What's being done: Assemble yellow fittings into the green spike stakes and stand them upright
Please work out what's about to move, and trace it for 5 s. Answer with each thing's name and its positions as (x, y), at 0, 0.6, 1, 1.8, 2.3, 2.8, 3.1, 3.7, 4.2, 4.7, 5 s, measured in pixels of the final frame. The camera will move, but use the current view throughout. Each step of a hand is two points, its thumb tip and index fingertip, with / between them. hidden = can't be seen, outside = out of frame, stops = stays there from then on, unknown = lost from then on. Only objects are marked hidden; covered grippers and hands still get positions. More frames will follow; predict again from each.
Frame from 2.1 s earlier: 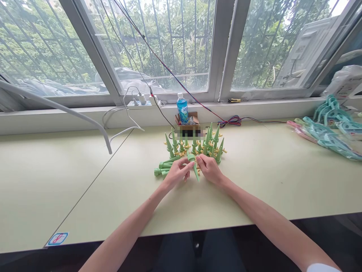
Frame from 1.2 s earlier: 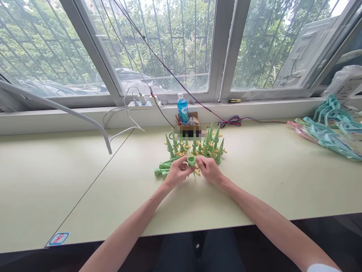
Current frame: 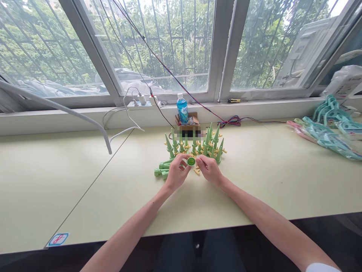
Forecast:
left hand: (193, 163)/(191, 160) (190, 156)/(191, 166) (193, 160)/(192, 166) (195, 166)/(197, 159) (193, 163)/(194, 160) (195, 162)/(191, 162) (189, 155)/(191, 167) (191, 158)/(192, 168) (193, 160)/(192, 167) (195, 162)/(191, 167) (195, 164)/(192, 165)

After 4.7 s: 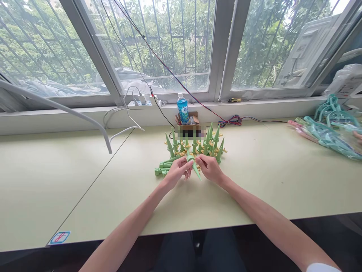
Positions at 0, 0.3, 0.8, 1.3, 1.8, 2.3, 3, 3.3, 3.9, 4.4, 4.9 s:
left hand: (195, 162)/(192, 166) (196, 163)/(192, 164) (197, 166)/(193, 159) (196, 167)/(194, 158) (196, 167)/(193, 159) (193, 160)/(190, 162) (187, 154)/(193, 174) (189, 155)/(194, 173) (190, 157)/(195, 171) stops

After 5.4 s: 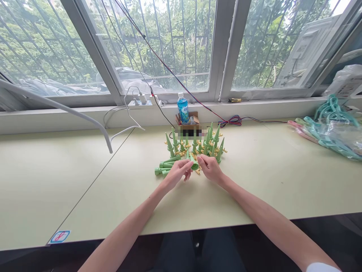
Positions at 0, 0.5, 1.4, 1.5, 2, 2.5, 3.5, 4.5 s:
left hand: (194, 162)/(191, 172) (196, 165)/(191, 171) (198, 169)/(197, 165) (198, 169)/(197, 166) (197, 167)/(199, 161) (195, 164)/(193, 158) (194, 161)/(192, 169) (196, 165)/(194, 163)

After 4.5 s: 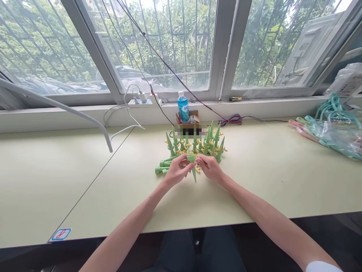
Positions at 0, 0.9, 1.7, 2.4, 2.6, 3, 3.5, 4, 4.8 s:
left hand: (196, 164)/(194, 162) (197, 166)/(197, 159) (191, 158)/(190, 159) (187, 154)/(195, 176) (187, 154)/(196, 174) (189, 156)/(197, 174) (193, 160)/(199, 170) (199, 168)/(199, 164) (197, 163)/(192, 164)

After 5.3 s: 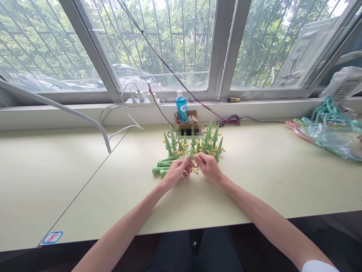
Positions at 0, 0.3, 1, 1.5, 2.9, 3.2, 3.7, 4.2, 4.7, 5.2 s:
green plastic spike stake: (192, 156) (190, 159) (190, 164) (190, 162) stops
left hand: (190, 157)/(195, 169) (189, 155)/(193, 171) (196, 171)/(194, 165) (194, 164)/(191, 154) (185, 153)/(191, 173) (186, 155)/(193, 171) (190, 159)/(191, 170) (193, 164)/(191, 165) (194, 167)/(194, 161) (195, 168)/(194, 164)

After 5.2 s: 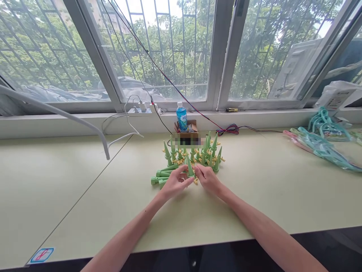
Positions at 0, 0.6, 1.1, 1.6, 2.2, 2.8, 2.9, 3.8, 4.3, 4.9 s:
left hand: (195, 178)/(194, 173) (196, 178)/(194, 173) (196, 178)/(193, 175) (196, 179)/(193, 176) (193, 175)/(196, 170) (188, 166)/(188, 173) (186, 163)/(188, 175) (194, 174)/(193, 176) (191, 170)/(192, 164) (194, 173)/(195, 166)

